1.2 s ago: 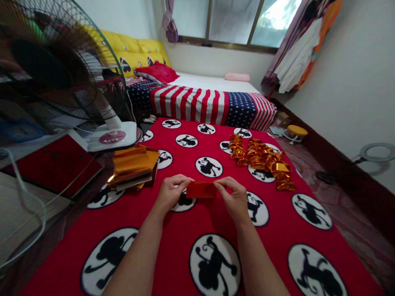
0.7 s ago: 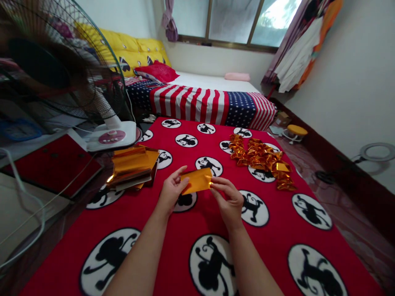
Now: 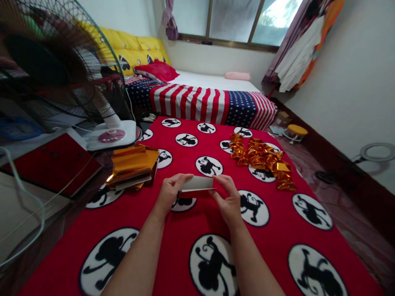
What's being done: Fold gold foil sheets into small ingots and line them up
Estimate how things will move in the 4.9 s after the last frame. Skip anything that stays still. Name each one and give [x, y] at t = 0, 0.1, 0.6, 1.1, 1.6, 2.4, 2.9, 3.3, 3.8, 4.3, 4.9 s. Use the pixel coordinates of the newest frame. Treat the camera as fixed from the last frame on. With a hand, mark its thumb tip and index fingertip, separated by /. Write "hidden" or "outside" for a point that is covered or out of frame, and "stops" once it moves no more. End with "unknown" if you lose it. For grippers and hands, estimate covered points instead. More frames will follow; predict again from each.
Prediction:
gold foil sheet with white backing: [197, 183] [198, 187] [196, 191] [198, 192] [196, 187] [200, 189] stops
left hand: [186, 175]/[193, 177] [190, 179]/[192, 175] [187, 184]/[192, 173] [194, 189]/[207, 186] [194, 199]/[202, 190] [192, 201]/[191, 203] [191, 195]/[190, 198] [187, 193]/[187, 197] stops
right hand: [212, 189]/[212, 177] [212, 190]/[210, 185] [209, 204]/[205, 204] [213, 204]/[201, 201] [207, 200]/[203, 198] [208, 197]/[208, 199] [213, 195]/[210, 197] [214, 196]/[214, 199] stops

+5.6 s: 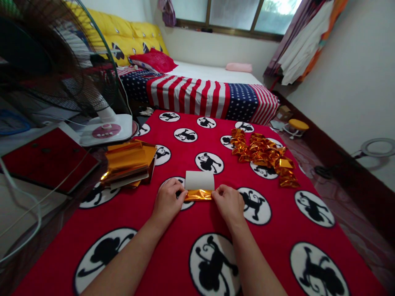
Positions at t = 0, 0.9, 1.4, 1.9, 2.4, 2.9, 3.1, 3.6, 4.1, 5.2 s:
left hand: [185, 190]/[185, 194] [187, 190]/[191, 189] [194, 197]/[202, 201] [200, 196]/[205, 195] [201, 194]/[206, 194] [198, 190]/[202, 193] [194, 184]/[199, 191] [199, 195]/[198, 200] [198, 195]/[204, 195] [189, 192]/[187, 186]
right hand: [217, 192]/[216, 196] [217, 192]/[217, 195] [216, 191]/[217, 194] [215, 192]/[216, 195] [215, 191]/[217, 195] [173, 214]/[186, 185] [167, 216]/[192, 184] [171, 216]/[199, 184] [182, 221]/[203, 188] [181, 223]/[203, 193]

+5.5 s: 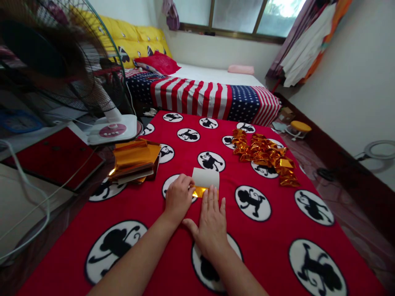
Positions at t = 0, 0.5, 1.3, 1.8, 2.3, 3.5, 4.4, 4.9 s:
gold foil sheet with white backing: [204, 183] [205, 183] [204, 182] [205, 183] [205, 182] [200, 177] [197, 171] [207, 176]
left hand: [194, 188]/[194, 185] [197, 193]/[196, 192] [216, 215]/[222, 194] [196, 194]/[197, 179] [193, 192]/[198, 179] [196, 185]/[191, 172] [194, 180]/[193, 176] [208, 192]/[201, 182]
right hand: [183, 217]/[206, 191] [190, 214]/[210, 191] [194, 217]/[206, 191] [190, 218]/[208, 192] [187, 218]/[205, 191] [205, 188]/[216, 170] [221, 184]/[215, 195] [209, 186]/[209, 196]

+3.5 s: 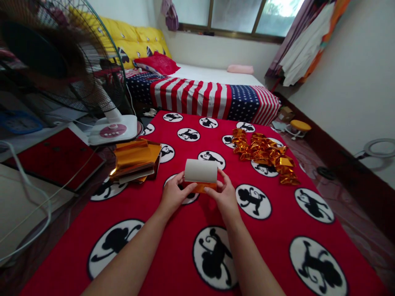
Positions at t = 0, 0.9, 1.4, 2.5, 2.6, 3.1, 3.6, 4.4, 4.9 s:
gold foil sheet with white backing: [201, 176] [197, 171] [207, 175] [210, 177] [209, 177] [208, 178] [205, 182] stops
left hand: [197, 184]/[192, 172] [194, 179]/[193, 175] [209, 191]/[202, 181] [206, 185]/[203, 194] [206, 186]/[205, 194] [205, 188]/[205, 190] [197, 181]/[194, 187] [197, 181]/[194, 187] [191, 176]/[190, 182]
right hand: [205, 187]/[217, 170] [222, 183]/[215, 194] [209, 185]/[210, 195] [202, 189]/[204, 192] [205, 187]/[206, 196] [216, 184]/[213, 185] [215, 185]/[212, 187] [216, 182]/[212, 187] [212, 188]/[211, 196]

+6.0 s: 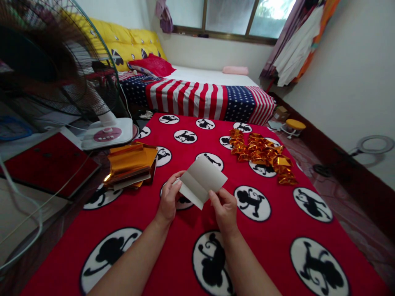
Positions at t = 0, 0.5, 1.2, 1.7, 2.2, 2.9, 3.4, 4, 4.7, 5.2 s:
gold foil sheet with white backing: [202, 181] [202, 188] [197, 198] [199, 201] [199, 198] [199, 194] [201, 193] [201, 196] stops
left hand: [182, 181]/[185, 173] [195, 191]/[194, 177] [195, 188]/[188, 175] [195, 197]/[196, 182] [195, 192]/[196, 186] [195, 190]/[195, 192] [193, 189]/[188, 184] [194, 192]/[192, 184] [195, 194]/[195, 191] [195, 192]/[192, 194]
right hand: [210, 191]/[212, 203] [216, 189]/[217, 199] [210, 189]/[214, 182] [206, 195]/[208, 186] [206, 193]/[205, 186] [208, 191]/[211, 189] [209, 190]/[217, 184] stops

